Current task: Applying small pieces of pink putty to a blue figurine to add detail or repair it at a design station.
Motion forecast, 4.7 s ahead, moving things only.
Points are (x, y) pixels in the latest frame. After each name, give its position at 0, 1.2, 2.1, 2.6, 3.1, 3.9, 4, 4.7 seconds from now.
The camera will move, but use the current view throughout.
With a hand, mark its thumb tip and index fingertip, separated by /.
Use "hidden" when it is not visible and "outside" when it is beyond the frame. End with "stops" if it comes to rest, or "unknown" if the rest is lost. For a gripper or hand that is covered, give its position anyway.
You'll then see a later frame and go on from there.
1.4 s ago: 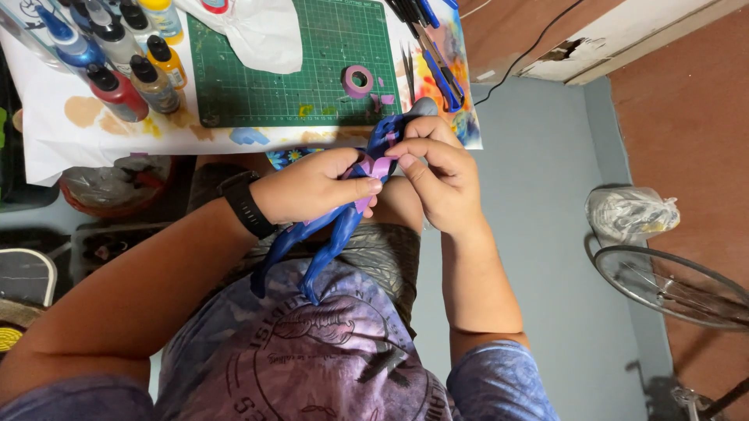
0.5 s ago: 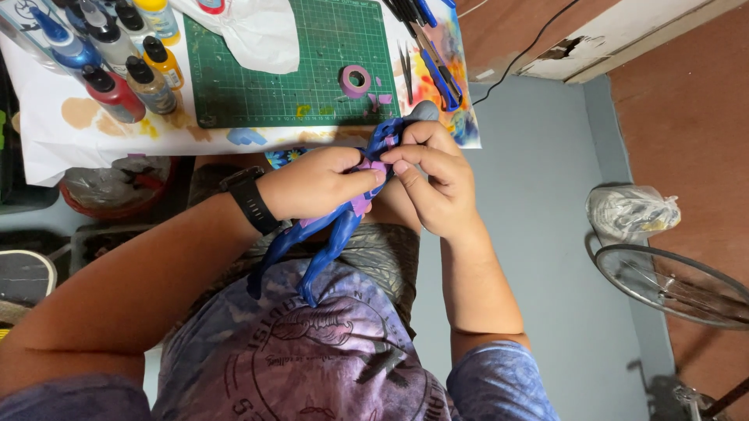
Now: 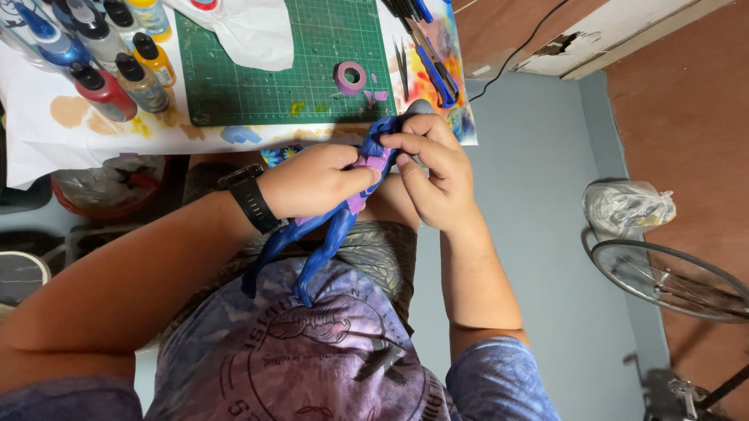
left hand: (376, 170)/(360, 189) (378, 188)/(360, 195) (380, 172)/(358, 193) (372, 169)/(357, 191) (381, 178)/(360, 196) (380, 187)/(354, 199) (375, 181)/(358, 197) (369, 196)/(350, 192)
right hand: (400, 151)/(384, 139) (379, 159)/(382, 160) (380, 155)/(382, 154) (378, 160)/(385, 152) (385, 150)/(413, 122) (383, 145)/(410, 119) (378, 164)/(407, 121) (364, 151)/(392, 108)

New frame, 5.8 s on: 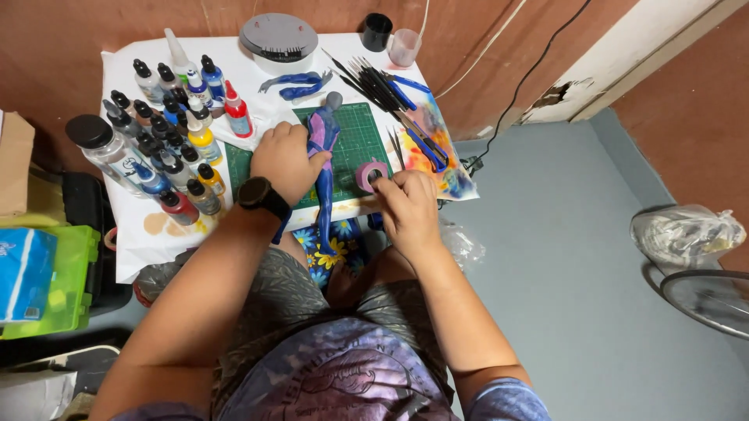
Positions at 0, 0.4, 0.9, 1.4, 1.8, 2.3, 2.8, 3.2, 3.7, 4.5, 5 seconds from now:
blue figurine: (320, 154) (320, 153) (320, 153) (320, 153) (320, 153) (320, 153) (320, 153) (320, 153) (318, 160) (363, 265) (361, 254)
roll of pink tape: (372, 177) (366, 204) (381, 235) (351, 240) (372, 252) (357, 285) (361, 198) (364, 148) stops
piece of pink tape: hidden hidden hidden (386, 242) hidden hidden hidden (400, 305) (398, 300) (396, 278) (437, 265)
left hand: (322, 154)/(303, 141) (366, 211)/(370, 204) (379, 247)/(385, 223) (372, 242)/(352, 237) (364, 246)/(348, 252) (367, 275)/(352, 281) (372, 160)/(363, 161) (357, 140)/(342, 131) (313, 182)/(293, 175) (359, 273)/(362, 238) (368, 259)/(378, 235)
right hand: (381, 190)/(376, 184) (386, 219)/(376, 206) (398, 227)/(396, 228) (406, 241)/(408, 243) (438, 235)/(431, 224) (371, 281)/(367, 280) (389, 312)/(377, 307) (400, 308)/(394, 295) (399, 291)/(397, 286) (402, 269)/(403, 254) (443, 264)/(458, 253)

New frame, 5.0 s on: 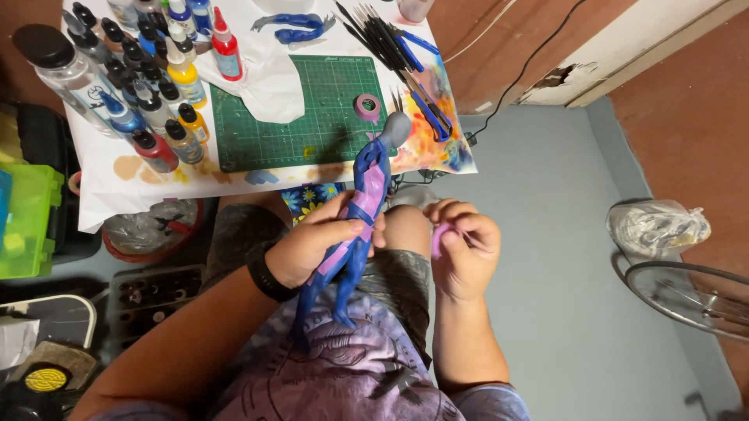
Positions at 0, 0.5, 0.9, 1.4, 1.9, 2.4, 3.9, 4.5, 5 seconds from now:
blue figurine: (360, 220) (366, 221) (370, 220) (372, 223) (375, 233) (384, 232) (380, 219) stops
piece of pink tape: (439, 237) (407, 212) (404, 213) (402, 223) (402, 223) (404, 214) hidden hidden hidden
left hand: (367, 226)/(378, 201) (386, 228)/(379, 212) (395, 224)/(384, 215) (395, 213)/(382, 230) (392, 229)/(375, 242) (389, 232)/(383, 244) (377, 237)/(363, 207) (372, 238)/(361, 207) (380, 217)/(382, 204)
right hand: (445, 237)/(462, 227) (407, 208)/(451, 181) (405, 211)/(444, 193) (400, 219)/(431, 206) (412, 208)/(424, 206) (426, 187)/(441, 185) (422, 220)/(426, 226) (411, 216)/(424, 221) (407, 217)/(410, 205)

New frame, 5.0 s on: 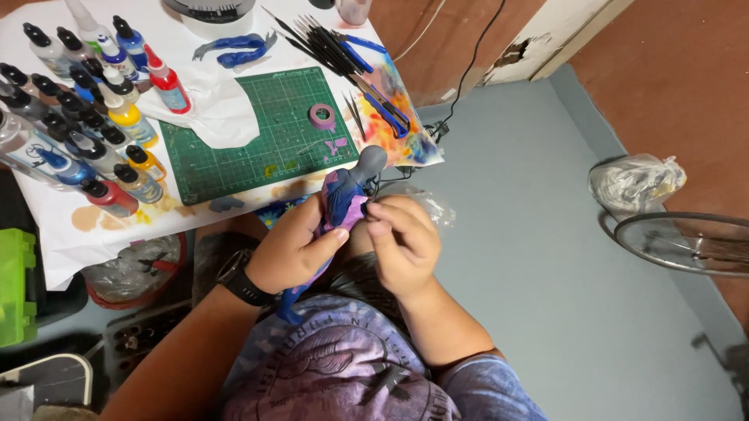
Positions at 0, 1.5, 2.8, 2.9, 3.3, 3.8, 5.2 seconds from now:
blue figurine: (335, 229) (342, 211) (344, 209) (342, 208) (340, 216) (337, 220) (285, 96)
roll of pink tape: (322, 116) (322, 116) (322, 116) (322, 116) (322, 116) (322, 116) (345, 111)
left hand: (346, 225)/(346, 211) (346, 217)/(342, 186) (341, 208)/(357, 185) (342, 207)/(358, 190) (342, 220)/(355, 196) (330, 224)/(343, 200) (312, 106)/(292, 97)
right hand: (371, 221)/(371, 209) (372, 212)/(368, 217) (351, 197)/(385, 160) (346, 196)/(381, 159) (346, 203)/(377, 150) (342, 197)/(369, 154) (345, 126)/(348, 119)

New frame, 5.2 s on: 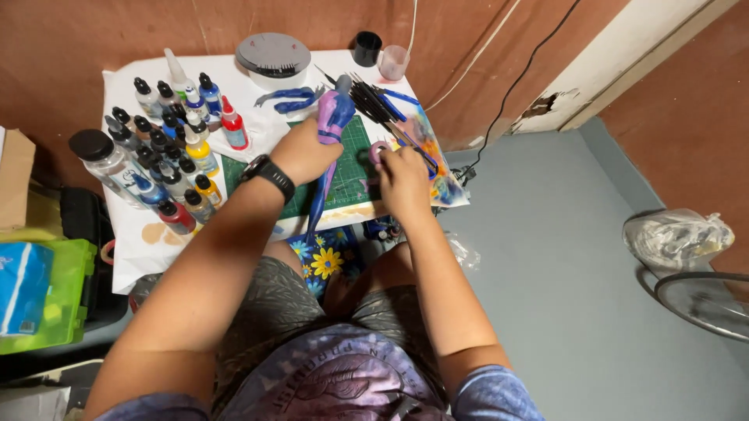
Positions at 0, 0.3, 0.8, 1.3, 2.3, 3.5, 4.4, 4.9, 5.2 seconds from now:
blue figurine: (329, 138) (329, 147) (326, 151) (326, 151) (326, 151) (342, 159) (360, 206) (363, 209) (363, 212)
roll of pink tape: (379, 153) (387, 178) (376, 220) (374, 227) (365, 229) (370, 172) stops
piece of pink tape: hidden hidden hidden hidden hidden (427, 236) (432, 202) (431, 200) (425, 209)
left hand: (351, 147)/(334, 139) (341, 162)/(321, 150) (380, 229)/(385, 207) (379, 247)/(370, 235) (367, 236)/(347, 244) (352, 177)/(329, 140) (386, 213)/(368, 170) (390, 213)/(360, 177) (393, 218)/(357, 178)
right hand: (378, 166)/(381, 160) (388, 189)/(387, 182) (386, 225)/(378, 218) (391, 227)/(391, 229) (367, 245)/(372, 242) (426, 244)/(458, 205) (434, 204)/(442, 187) (442, 209)/(442, 198) (435, 203)/(441, 192)

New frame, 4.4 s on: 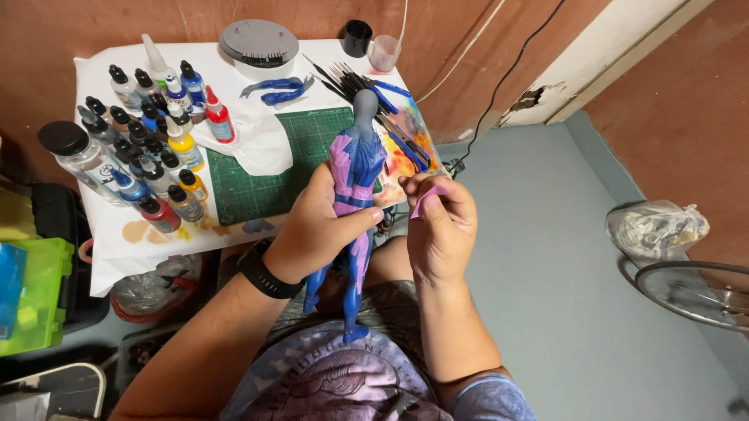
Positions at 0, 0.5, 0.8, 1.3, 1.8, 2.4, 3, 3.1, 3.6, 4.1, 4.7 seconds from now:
blue figurine: (353, 205) (356, 208) (357, 210) (356, 212) (361, 218) (370, 228) (370, 229) (369, 230) (376, 235) (379, 236) (391, 238)
piece of pink tape: (426, 199) (426, 197) (419, 205) (414, 206) (399, 198) (403, 219) (400, 226) (399, 226) (402, 229) (395, 219) (403, 228)
left hand: (379, 210)/(360, 166) (383, 211)/(352, 172) (387, 216)/(349, 174) (387, 218)/(344, 173) (375, 215)/(366, 187) (385, 223)/(376, 192) (388, 216)/(378, 199) (387, 215)/(375, 199) (401, 225)/(391, 205) (397, 227)/(398, 207) (405, 224)/(394, 199)
right hand: (428, 200)/(437, 183) (437, 206)/(437, 194) (429, 200)/(435, 188) (423, 202)/(431, 192) (412, 200)/(420, 195) (399, 213)/(404, 212) (397, 222)/(399, 217) (396, 222)/(398, 218) (395, 224)/(407, 222) (390, 220)/(427, 199) (420, 218)/(428, 213)

